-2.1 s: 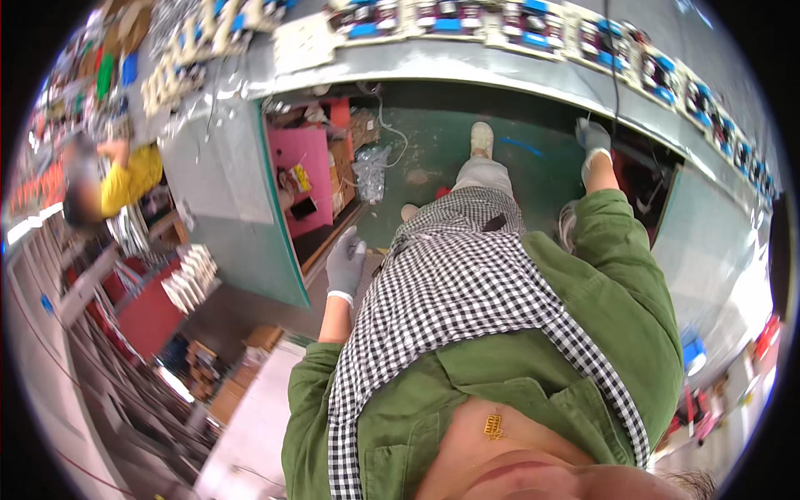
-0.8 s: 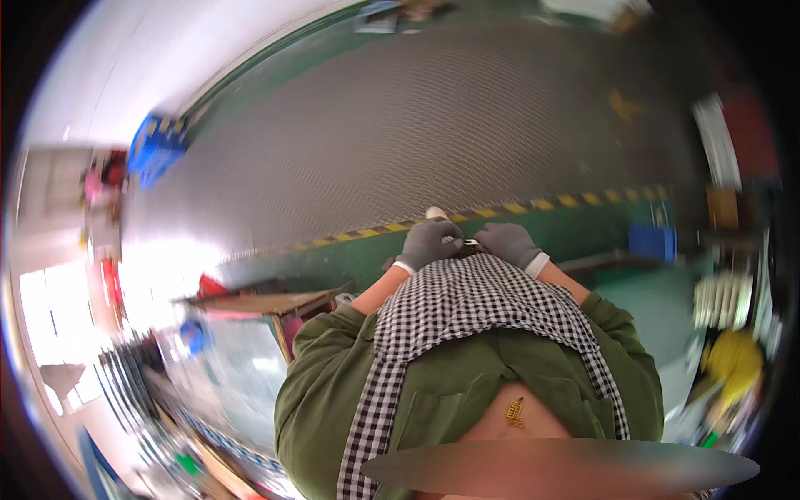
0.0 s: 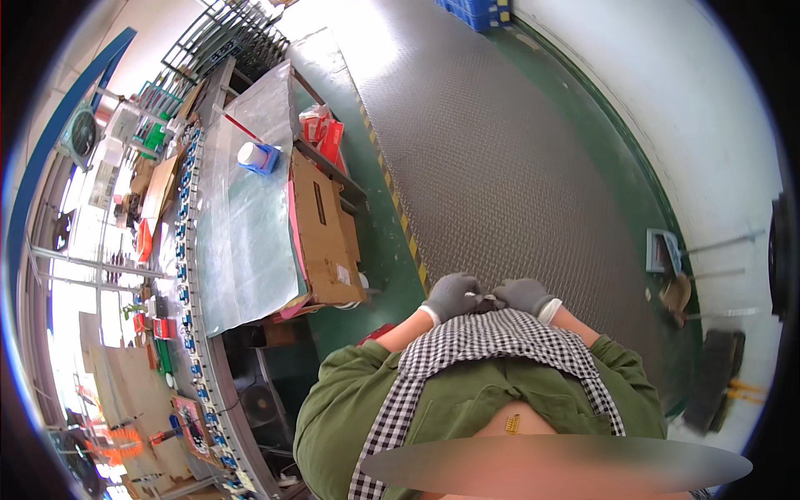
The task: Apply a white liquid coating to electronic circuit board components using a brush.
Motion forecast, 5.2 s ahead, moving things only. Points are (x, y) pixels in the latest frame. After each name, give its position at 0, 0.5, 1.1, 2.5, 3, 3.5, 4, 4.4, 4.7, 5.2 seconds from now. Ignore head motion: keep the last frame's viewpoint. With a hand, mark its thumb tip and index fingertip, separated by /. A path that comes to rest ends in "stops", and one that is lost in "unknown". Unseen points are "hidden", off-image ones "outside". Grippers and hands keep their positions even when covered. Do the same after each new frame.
hinged green rack shelf: hidden hidden hidden (208, 30) (208, 30) (213, 21) (214, 11) (201, 10) outside hidden
hinged green rack shelf: hidden hidden hidden hidden hidden hidden outside (230, 1) outside (214, 4)
left hand: (480, 298)/(478, 292) (400, 94)/(395, 92) (374, 42)/(370, 48) (288, 30)/(287, 35) (271, 12)/(268, 15) outside outside outside (220, 0)/outside outside
right hand: (500, 304)/(504, 300) (508, 143)/(509, 137) (454, 40)/(458, 44) (335, 6)/(337, 7) outside (259, 1)/(258, 2) (249, 0)/(248, 1) outside/(240, 3) outside outside

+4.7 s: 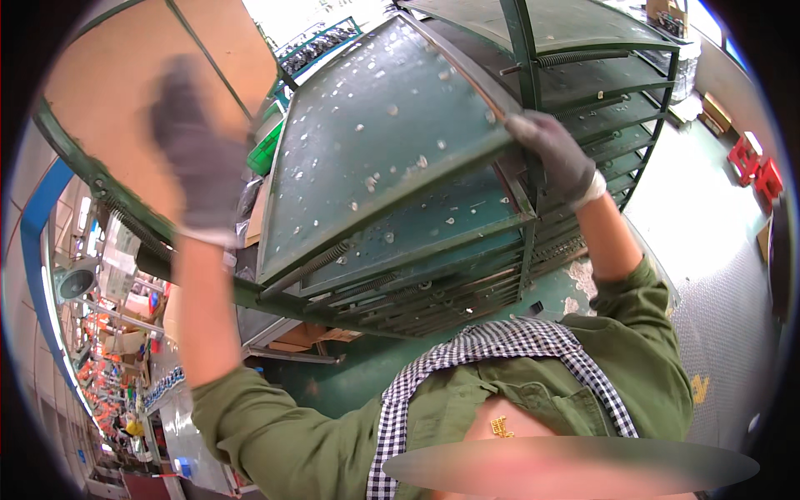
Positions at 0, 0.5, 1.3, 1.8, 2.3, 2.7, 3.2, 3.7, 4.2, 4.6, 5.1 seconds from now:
hinged green rack shelf: (375, 131) (174, 182) (172, 196) hidden hidden hidden hidden hidden hidden hidden hidden
hinged green rack shelf: (431, 222) (431, 222) (303, 132) (231, 197) hidden hidden hidden hidden hidden hidden hidden
hinged green rack shelf: hidden hidden (374, 225) (401, 197) (252, 232) (259, 219) (274, 239) stops
left hand: (262, 101)/(191, 60) (132, 159)/(89, 140) (306, 197)/(292, 175) (278, 241)/(222, 261) (368, 322)/(359, 311) (377, 318)/(371, 308) (362, 309)/(356, 298) (368, 331)/(362, 321) (369, 337)/(363, 327) (360, 346)/(354, 337) (353, 352)/(349, 343)
right hand: (509, 116)/(500, 137) (450, 70)/(448, 41) (473, 82)/(478, 63) (499, 201)/(509, 189) (169, 193)/(173, 167) (313, 150)/(302, 141) (466, 238)/(453, 220) (444, 253)/(443, 233) (420, 273)/(415, 250) (393, 285)/(388, 263) (368, 294)/(360, 273)

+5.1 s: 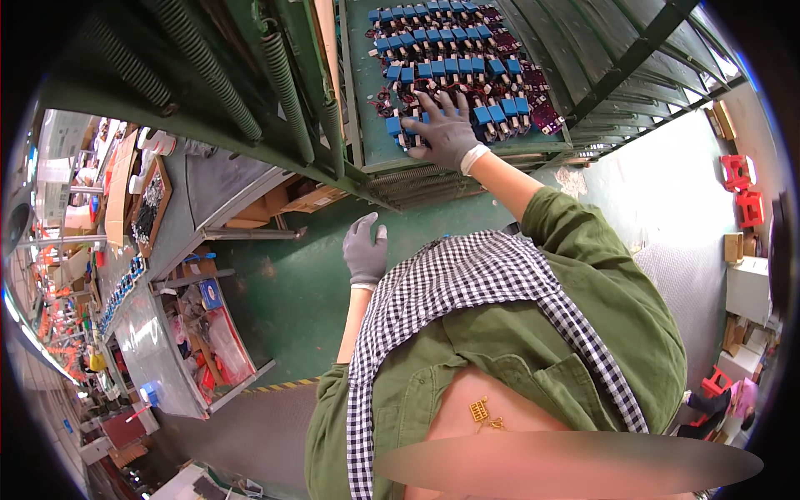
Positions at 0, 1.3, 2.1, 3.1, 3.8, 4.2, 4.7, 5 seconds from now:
row of circuit boards with blue blocks: (465, 122) (465, 122) (465, 122) (489, 105) (464, 122) (477, 104) (479, 122) (482, 112)
left hand: (382, 227)/(376, 215) (433, 117)/(425, 108) (542, 119)/(546, 105) (474, 102)/(458, 63) (426, 124)/(425, 105) (436, 102)/(428, 84) (443, 120)/(434, 100) (445, 105)/(437, 88)
right hand: (415, 147)/(407, 117) (528, 57)/(518, 33) (530, 76)/(512, 35) (541, 113)/(547, 75) (526, 108)/(510, 85) (553, 68)/(540, 46) (553, 80)/(545, 66) (560, 72)/(554, 58)

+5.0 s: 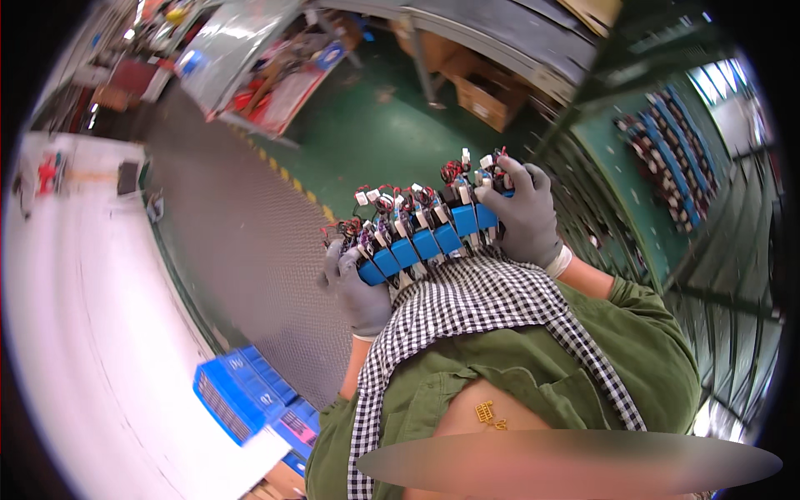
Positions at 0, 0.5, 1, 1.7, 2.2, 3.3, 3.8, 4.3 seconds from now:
red-handled brush: hidden hidden hidden (530, 112) (530, 112) (530, 112) (530, 112) (548, 50)
row of circuit boards with blue blocks: (428, 237) (435, 231) (442, 214) (450, 206) (454, 203) (390, 214) (338, 237) (338, 237)
purple circuit board: hidden hidden hidden hidden hidden (369, 234) (366, 241) (282, 263)
left hand: (372, 262)/(360, 251) (372, 256)/(360, 245) (373, 252)/(358, 239) (376, 249)/(362, 239) (378, 247)/(365, 234) (375, 240)/(353, 228) (367, 235)/(349, 235) (277, 272)/(270, 265)
right hand: (495, 205)/(486, 190) (505, 210)/(492, 188) (507, 193)/(491, 177) (503, 197)/(488, 178) (502, 191)/(485, 174) (426, 164)/(398, 152) (517, 134)/(507, 101) (529, 44)/(538, 40)

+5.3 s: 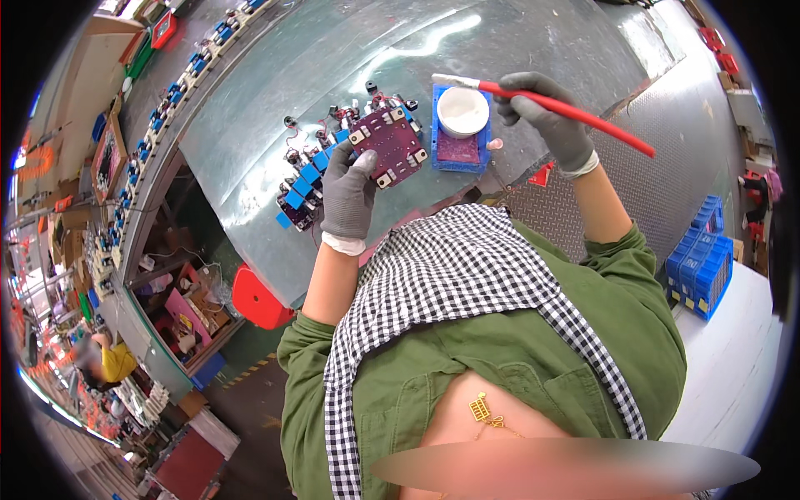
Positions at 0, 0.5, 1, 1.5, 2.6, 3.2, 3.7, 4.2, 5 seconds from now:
red-handled brush: (550, 106) (552, 115) (547, 134) (517, 138) (514, 184) (507, 157) (515, 147) (502, 174) (498, 169)
purple circuit board: (389, 146) (403, 146) (385, 139) (371, 148) (337, 120) (410, 61) stops
purple circuit board: (291, 215) (291, 215) (291, 215) (291, 215) (291, 215) (307, 206) (313, 203) (330, 192) (349, 185)
left hand: (369, 152)/(364, 136) (385, 151)/(381, 135) (364, 148)/(359, 132) (302, 155)/(352, 126) (310, 147)/(324, 110) (271, 115)/(278, 115) (307, 201)/(304, 195) (332, 201)/(319, 190) (341, 184)/(335, 171)
right hand: (516, 95)/(506, 87) (503, 111)/(496, 104) (499, 136)/(492, 130) (490, 117)/(485, 106) (422, 177)/(433, 173) (491, 132)/(489, 122) (488, 127)/(481, 113) (455, 159)/(448, 143) (422, 171)/(420, 165)

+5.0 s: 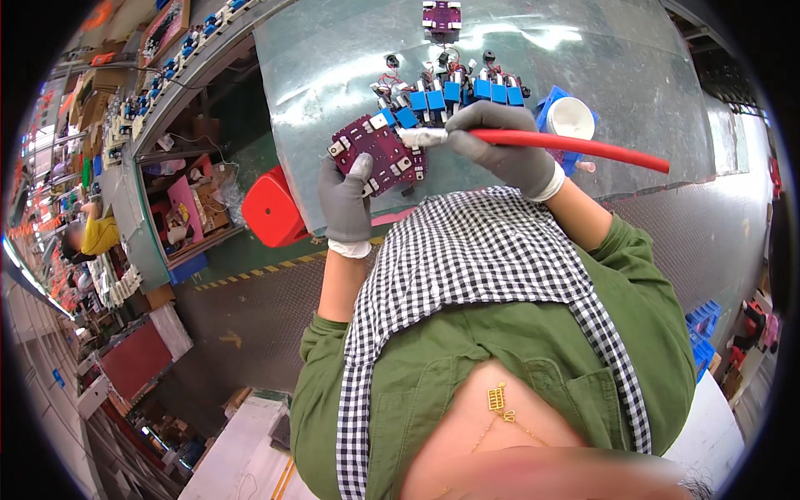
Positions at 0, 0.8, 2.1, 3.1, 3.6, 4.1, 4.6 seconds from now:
red-handled brush: (540, 140) (578, 142) (516, 149) (596, 138) (558, 134) (559, 134) (553, 145)
purple circuit board: (372, 155) (291, 154) (338, 90) (346, 28) stops
purple circuit board: (414, 166) (414, 166) (414, 166) (372, 195) (354, 168) (397, 158) (380, 145)
left hand: (363, 154)/(356, 140) (275, 159)/(272, 126) (306, 121)/(328, 88) (391, 198)/(348, 184) (334, 176)/(351, 143) (382, 152)/(376, 133) (363, 142)/(357, 130)
right hand: (456, 140)/(453, 132) (560, 111)/(558, 105) (410, 116)/(423, 117) (559, 99)/(556, 88) (496, 117)/(492, 104) (467, 122)/(472, 117) (470, 140)/(471, 137)

